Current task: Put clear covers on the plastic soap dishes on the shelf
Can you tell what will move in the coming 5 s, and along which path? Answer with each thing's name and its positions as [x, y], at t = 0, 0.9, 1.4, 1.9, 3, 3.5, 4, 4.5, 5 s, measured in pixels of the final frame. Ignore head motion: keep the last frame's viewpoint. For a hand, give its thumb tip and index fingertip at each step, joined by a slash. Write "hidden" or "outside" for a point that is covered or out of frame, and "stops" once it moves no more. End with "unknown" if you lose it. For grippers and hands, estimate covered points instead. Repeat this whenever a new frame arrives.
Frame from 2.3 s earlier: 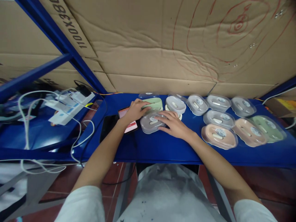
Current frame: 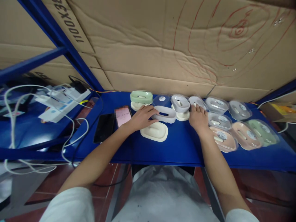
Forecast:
lilac soap dish tray: [164, 114] [165, 115] [165, 115] [165, 115] [164, 115] [164, 115] [158, 102] [158, 106] [156, 100]
lilac soap dish tray: [197, 104] [191, 102] stops
lilac soap dish tray: [219, 121] [213, 120] [214, 117] [213, 119] [206, 120] stops
pink soap dish tray: [224, 140] [224, 140] [224, 140] [224, 140] [188, 142] [184, 141] [181, 141] [170, 127] [174, 104]
cream soap dish base: [154, 131] [154, 131] [154, 131] [154, 131] [154, 131] [154, 131] [154, 131] [150, 120] [147, 125]
cream soap dish base: hidden hidden hidden hidden hidden hidden [180, 148] [165, 132] [166, 111]
clear cover: [223, 137] [223, 137] [223, 137] [223, 137] [189, 139] [187, 124] stops
clear cover: [220, 120] [214, 118] [216, 115] [214, 118] [224, 117] stops
left hand: [157, 120]/[158, 116] [158, 121]/[159, 118] [158, 121]/[159, 118] [158, 120]/[159, 118] [158, 120]/[159, 118] [158, 120]/[159, 118] [155, 110]/[156, 108] [154, 110]/[155, 110] [161, 132]/[161, 123]
right hand: [191, 113]/[191, 106] [211, 119]/[210, 110] [219, 110]/[216, 106] [211, 123]/[211, 118] [195, 148]/[191, 135] [185, 153]/[183, 141] [182, 153]/[180, 140] [171, 139]/[166, 129] [168, 114]/[168, 101]

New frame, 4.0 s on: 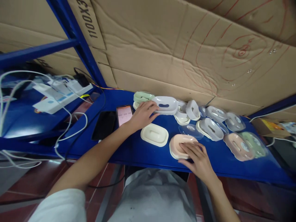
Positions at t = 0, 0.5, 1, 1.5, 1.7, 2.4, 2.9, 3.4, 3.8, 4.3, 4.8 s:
pink soap dish tray: [184, 146] [175, 131] [179, 109] [176, 120] [179, 118] [177, 116] [177, 116] [176, 116] [177, 116] [173, 111] [176, 123]
pink soap dish tray: [239, 147] [239, 147] [239, 147] [239, 147] [239, 147] [228, 135] [189, 103] [187, 104] [187, 103] [182, 97] [182, 97]
green soap dish tray: [254, 144] [254, 144] [254, 144] [254, 144] [254, 144] [254, 144] [254, 144] [254, 144] [254, 144] [254, 144] [249, 140]
cream soap dish base: [154, 134] [152, 122] [149, 127] [143, 116] stops
cream soap dish base: [178, 153] [167, 135] [173, 114] [169, 121] stops
clear cover: [240, 145] [240, 145] [240, 145] [240, 145] [240, 145] [232, 134] [191, 101] [199, 107] [200, 106] hidden hidden
left hand: [158, 113]/[159, 111] [157, 113]/[158, 112] [161, 135]/[162, 126] [165, 129]/[167, 124] [166, 133]/[172, 122] [165, 130]/[171, 118] [165, 131]/[171, 119] [165, 131]/[170, 118] [166, 131]/[171, 119] [165, 126]/[168, 115] [166, 129]/[172, 120]
right hand: [180, 158]/[180, 145] [171, 143]/[168, 132] [170, 118]/[172, 105] [180, 143]/[183, 134] [191, 141]/[190, 131] [226, 144]/[240, 138] [194, 103]/[196, 95] [187, 112]/[182, 107] [188, 107]/[184, 104] [213, 112]/[207, 108] [241, 137]/[256, 137]

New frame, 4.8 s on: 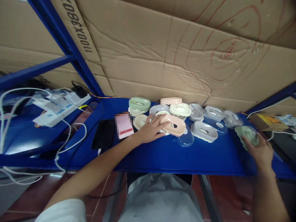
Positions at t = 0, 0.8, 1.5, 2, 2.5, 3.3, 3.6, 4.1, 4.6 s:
green soap dish tray: [247, 136] [161, 108] [152, 103] [145, 105] [150, 102] [152, 104] [149, 110] [148, 112] [146, 113]
cream soap dish base: hidden hidden [157, 101] [156, 105] [163, 99] [174, 91] [166, 96] [169, 97] [169, 97]
clear cover: [249, 134] [167, 95] hidden hidden hidden hidden hidden [157, 103] [157, 103]
left hand: [165, 132]/[170, 122] [154, 115]/[154, 106] [155, 111]/[153, 112] [147, 110]/[153, 112] [152, 109]/[151, 112] [153, 114]/[150, 111] [153, 118]/[154, 110] [154, 117]/[155, 111] [154, 118]/[156, 114]
right hand: [239, 134]/[255, 132] [164, 103]/[165, 91] [152, 109]/[158, 89] [161, 101]/[157, 92] unknown

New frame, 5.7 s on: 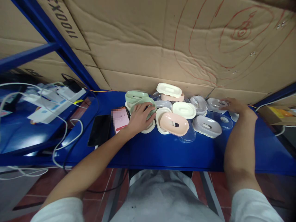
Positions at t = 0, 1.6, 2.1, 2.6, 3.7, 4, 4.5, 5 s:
lilac soap dish tray: [216, 105] [198, 96] stops
lilac soap dish tray: [239, 114] [239, 114] [239, 114] [238, 113] [166, 117] [167, 117] [163, 111] [162, 105]
clear cover: [218, 103] [200, 94] [215, 98] stops
clear cover: [239, 112] [239, 112] [239, 112] [239, 111] [168, 106] [169, 104] [197, 91] [197, 93]
left hand: [155, 114]/[155, 110] [156, 115]/[156, 112] [156, 115]/[157, 112] [156, 115]/[157, 112] [163, 132]/[156, 104] [163, 133]/[151, 101] [162, 125]/[153, 100] [158, 120]/[148, 96]
right hand: [219, 108]/[220, 102] [203, 94]/[199, 89] unknown

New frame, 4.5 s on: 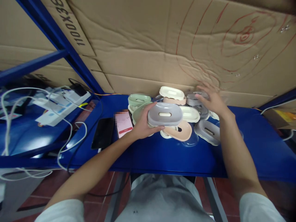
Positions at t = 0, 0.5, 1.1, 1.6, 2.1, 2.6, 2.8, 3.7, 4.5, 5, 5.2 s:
lilac soap dish tray: [165, 115] [165, 109] [190, 107] [194, 108] [185, 111] [183, 121] stops
pink soap dish tray: [178, 130] [178, 130] [175, 137] [171, 136] [171, 136] [171, 136] [171, 136] [171, 136] [164, 136] [178, 154] [183, 156]
cream soap dish base: hidden [166, 121] [172, 115] [173, 120] [173, 120] [173, 120] [173, 120] [173, 122] [198, 149] [186, 170] [185, 170]
left hand: [164, 129]/[156, 103] [161, 123]/[151, 99] [166, 133]/[171, 126] [153, 135]/[158, 128] [163, 157]/[164, 146] [123, 160]/[129, 149] [125, 155]/[118, 144] [158, 144]/[156, 132] [161, 148]/[162, 145] [174, 168]/[179, 165] [173, 168]/[182, 164]
right hand: [194, 96]/[192, 89] [174, 112]/[168, 109] [191, 117]/[186, 111] [195, 121]/[192, 112] [185, 133]/[183, 121] [179, 140]/[174, 131] [178, 142]/[173, 132] [169, 147]/[167, 135] [211, 168]/[208, 162] [201, 167]/[201, 158] [188, 173]/[185, 163]

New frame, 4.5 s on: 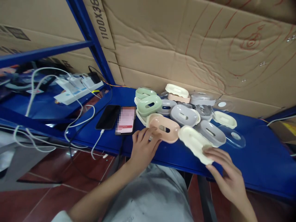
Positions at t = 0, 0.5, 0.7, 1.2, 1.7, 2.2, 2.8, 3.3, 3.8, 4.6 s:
lilac soap dish tray: [185, 115] [185, 115] [185, 115] [185, 115] [185, 115] [185, 115] [185, 115] [185, 115] [185, 115] [171, 141]
pink soap dish tray: [164, 128] [175, 147] [180, 150] [178, 152] [174, 154] [173, 155] [174, 152] [174, 151] [268, 169] [256, 159]
cream soap dish base: [153, 121] [153, 121] [153, 121] [153, 121] [153, 121] [153, 121] [153, 121] [153, 121] [155, 130] [167, 150]
cream soap dish base: [196, 144] [182, 162] [180, 163] [177, 164] hidden hidden hidden hidden hidden hidden
clear cover: [189, 134] [189, 134] [189, 134] [189, 134] [188, 134] [194, 139] [175, 149] [175, 149] [272, 165] [258, 156]
left hand: [160, 139]/[161, 136] [170, 159]/[175, 157] [169, 161]/[178, 158] [167, 162]/[175, 154] [169, 166]/[170, 161] [166, 166]/[169, 163] [169, 163]/[172, 144] [168, 163]/[172, 145] [164, 155]/[164, 143] [158, 158]/[164, 153]
right hand: [207, 165]/[205, 157] [197, 164]/[198, 153] [184, 168]/[181, 156] [185, 166]/[179, 156] [192, 157]/[189, 143] [197, 151]/[202, 140] [183, 168]/[182, 153] [182, 168]/[180, 153] [258, 171]/[289, 171] [188, 154]/[183, 146]

